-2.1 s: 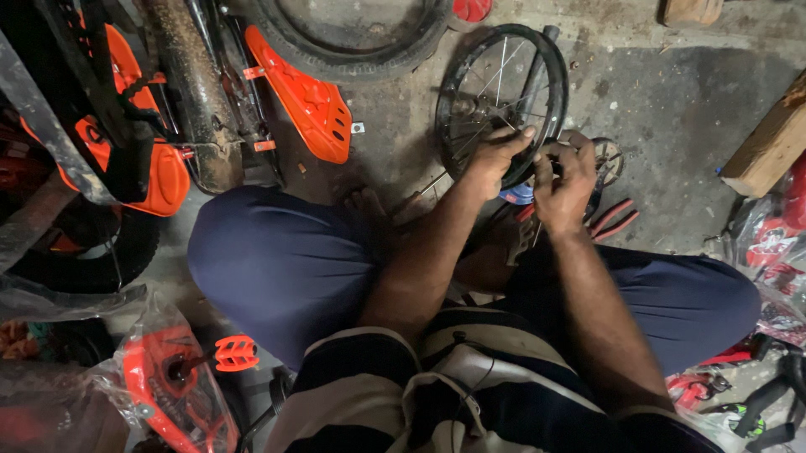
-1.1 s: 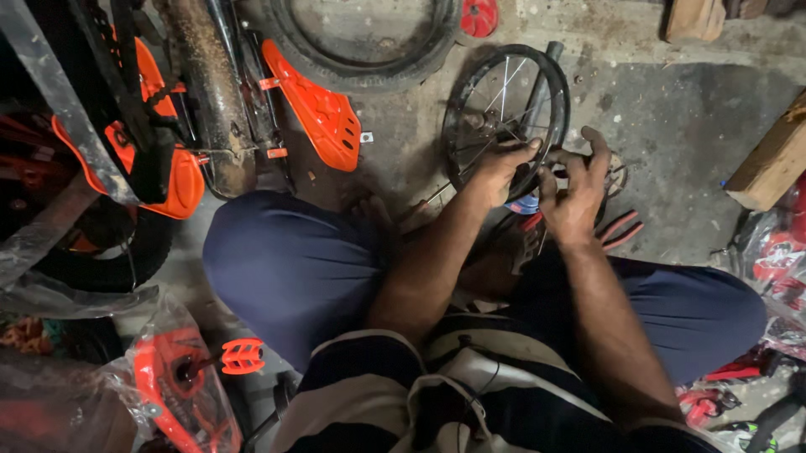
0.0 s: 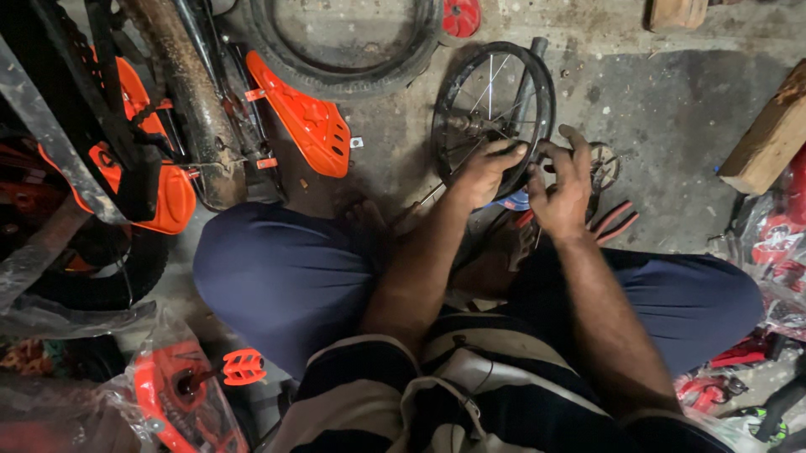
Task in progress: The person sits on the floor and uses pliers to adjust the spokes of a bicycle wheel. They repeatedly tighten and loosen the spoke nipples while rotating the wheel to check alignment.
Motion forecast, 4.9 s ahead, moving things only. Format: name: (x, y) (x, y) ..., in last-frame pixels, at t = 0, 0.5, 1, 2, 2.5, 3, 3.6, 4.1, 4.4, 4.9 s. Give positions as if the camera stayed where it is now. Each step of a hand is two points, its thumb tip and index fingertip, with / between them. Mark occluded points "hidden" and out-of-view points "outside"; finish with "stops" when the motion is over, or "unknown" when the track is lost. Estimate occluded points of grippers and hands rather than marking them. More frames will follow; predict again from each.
left hand: (522, 148)/(531, 150) (529, 157)/(535, 150) (526, 151)/(532, 151) (515, 142)/(524, 140) (499, 142)/(491, 142) (447, 139)/(438, 120) (463, 143)/(457, 132) (467, 146)/(459, 137) (484, 158)/(479, 154) (504, 154)/(503, 149)
right hand: (537, 170)/(543, 147) (531, 162)/(552, 140) (526, 162)/(547, 142) (517, 165)/(535, 142) (528, 161)/(566, 127) (528, 162)/(564, 129) (527, 162)/(566, 130) (517, 173)/(579, 124) (517, 168)/(576, 125) (555, 137)/(577, 108)

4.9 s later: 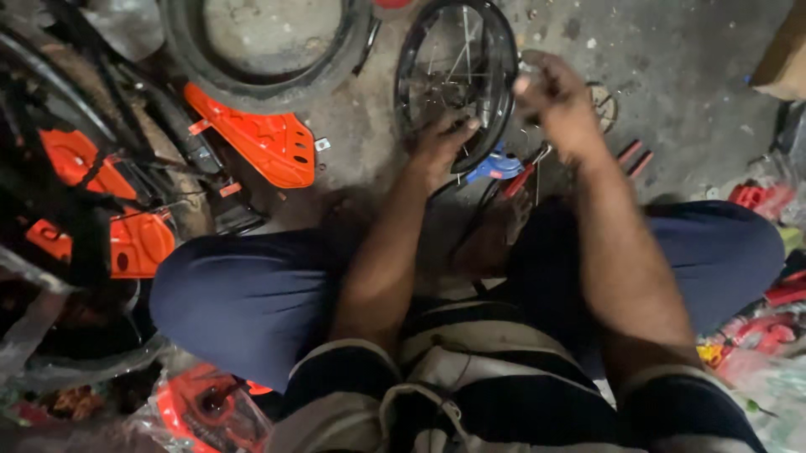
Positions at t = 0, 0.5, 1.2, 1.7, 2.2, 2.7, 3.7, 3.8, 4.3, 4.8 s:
left hand: (476, 125)/(478, 118) (472, 133)/(493, 118) (488, 115)/(487, 117) (482, 115)/(483, 117) (481, 120)/(488, 120) (486, 118)/(488, 114) (485, 123)/(484, 114) (483, 121)/(481, 114) (486, 109)/(481, 101) (501, 126)/(491, 115)
right hand: (525, 94)/(544, 56) (536, 135)/(541, 140) (554, 100)/(556, 98) (501, 128)/(514, 124) (496, 132)/(502, 125) (497, 136)/(502, 122) (560, 92)/(572, 79) (552, 109)/(565, 95) (531, 135)/(531, 133) (547, 105)/(542, 104)

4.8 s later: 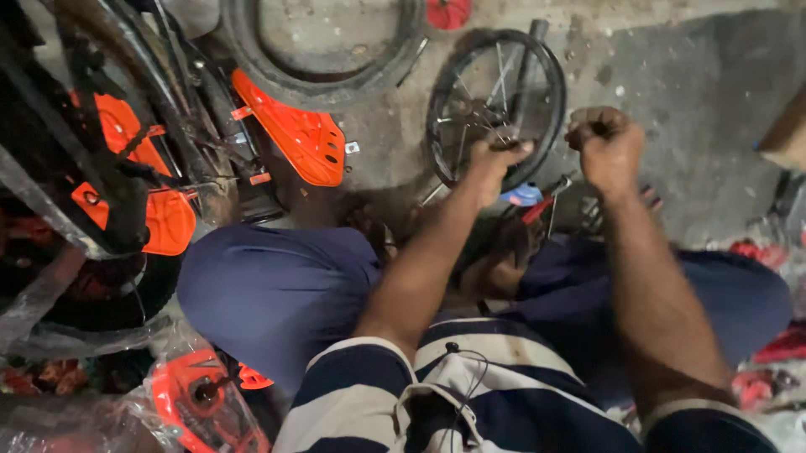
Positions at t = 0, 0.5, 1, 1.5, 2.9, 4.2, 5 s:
small black spoked bicycle wheel: (495, 112) (493, 109) (488, 91) (492, 90) (481, 88) (479, 100) (481, 101)
left hand: (531, 144)/(520, 132) (524, 137)/(517, 125) (514, 127)/(507, 121) (516, 127)/(507, 126) (504, 127)/(501, 130) (497, 124)/(503, 114) (507, 122)/(515, 123)
right hand: (579, 128)/(574, 127) (536, 134)/(547, 143) (537, 119)/(547, 128) (539, 107)/(549, 115) (526, 81)/(541, 78) (517, 136)/(522, 124) (520, 138)/(522, 130)

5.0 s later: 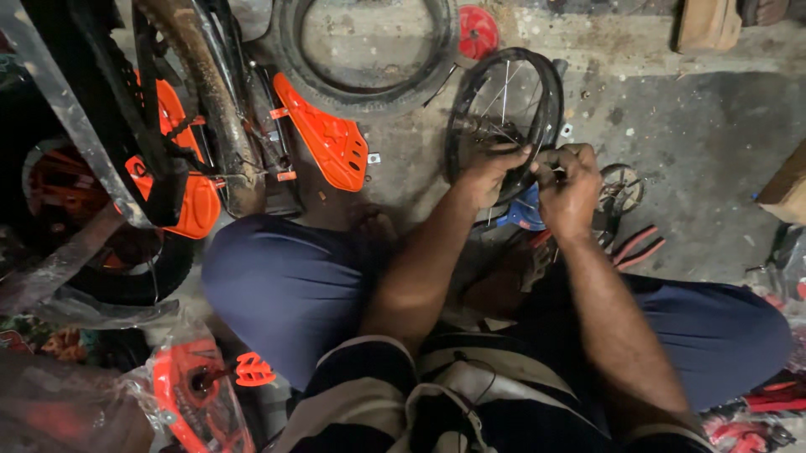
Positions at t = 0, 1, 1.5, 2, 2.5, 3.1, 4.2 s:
left hand: (526, 150)/(532, 152) (527, 162)/(536, 152) (535, 160)/(539, 147) (532, 159)/(535, 145) (533, 161)/(535, 153) (535, 151)/(546, 143) (541, 158)/(549, 148)
right hand: (540, 165)/(543, 157) (550, 166)/(554, 159) (544, 169)/(550, 154) (544, 169)/(547, 156) (547, 166)/(553, 159) (563, 159)/(568, 153) (558, 167)/(565, 148)

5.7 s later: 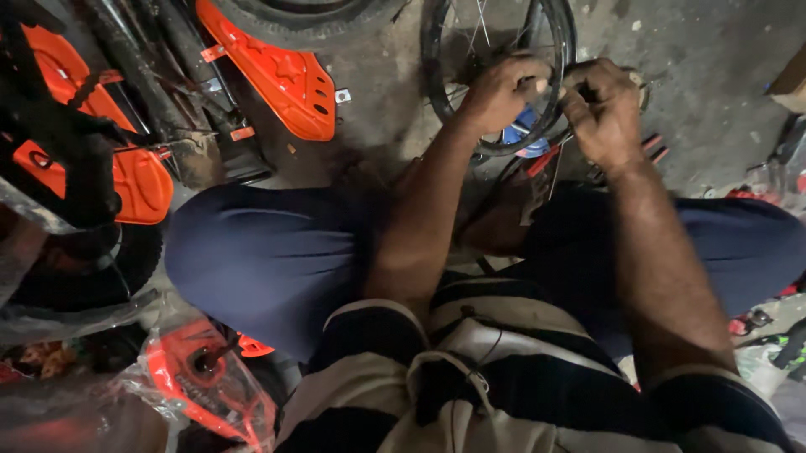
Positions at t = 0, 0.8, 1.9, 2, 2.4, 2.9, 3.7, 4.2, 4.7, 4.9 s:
right hand: (565, 94)/(571, 87) (573, 94)/(574, 87) (569, 90)/(573, 73) (572, 90)/(573, 71) (564, 90)/(567, 74) (563, 91)/(569, 65) (563, 71)/(578, 46) (572, 71)/(585, 39) (570, 63)/(583, 36) (549, 64)/(575, 35)

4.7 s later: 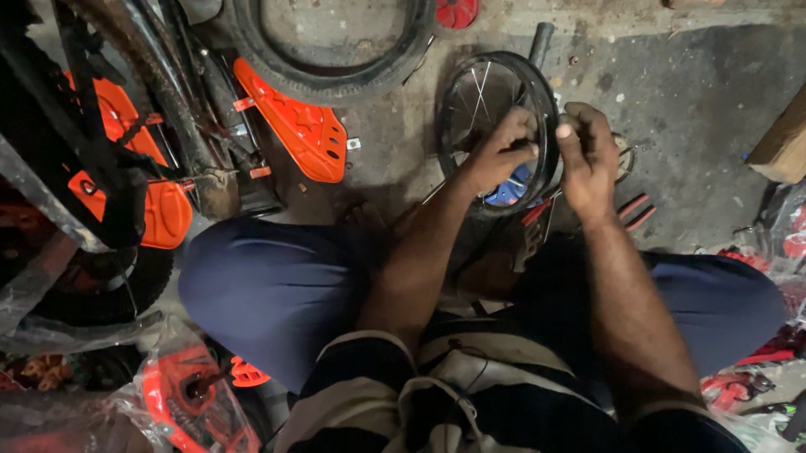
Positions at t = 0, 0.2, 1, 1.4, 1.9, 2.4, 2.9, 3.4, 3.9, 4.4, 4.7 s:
small black spoked bicycle wheel: (497, 133) (506, 135) (575, 150) (528, 158) (560, 148) (536, 153) (532, 137) (518, 132) (522, 187) (522, 192) (511, 180)
left hand: (539, 149)/(539, 126) (540, 147)/(542, 125) (473, 141)/(454, 113) (484, 175)/(451, 140) (465, 165)/(447, 152) (408, 135)/(412, 117) (391, 110)/(408, 97) (440, 127)/(430, 133) (506, 193)/(468, 190) (502, 192)/(469, 189) (488, 178)/(454, 174)
right hand: (560, 129)/(571, 108) (541, 128)/(564, 106) (682, 174)/(658, 162) (634, 156)/(577, 146) (599, 184)/(593, 154) (606, 206)/(624, 170) (585, 188)/(589, 162) (563, 168)/(569, 148) (593, 143)/(574, 141) (579, 154)/(577, 162) (569, 166)/(576, 157)

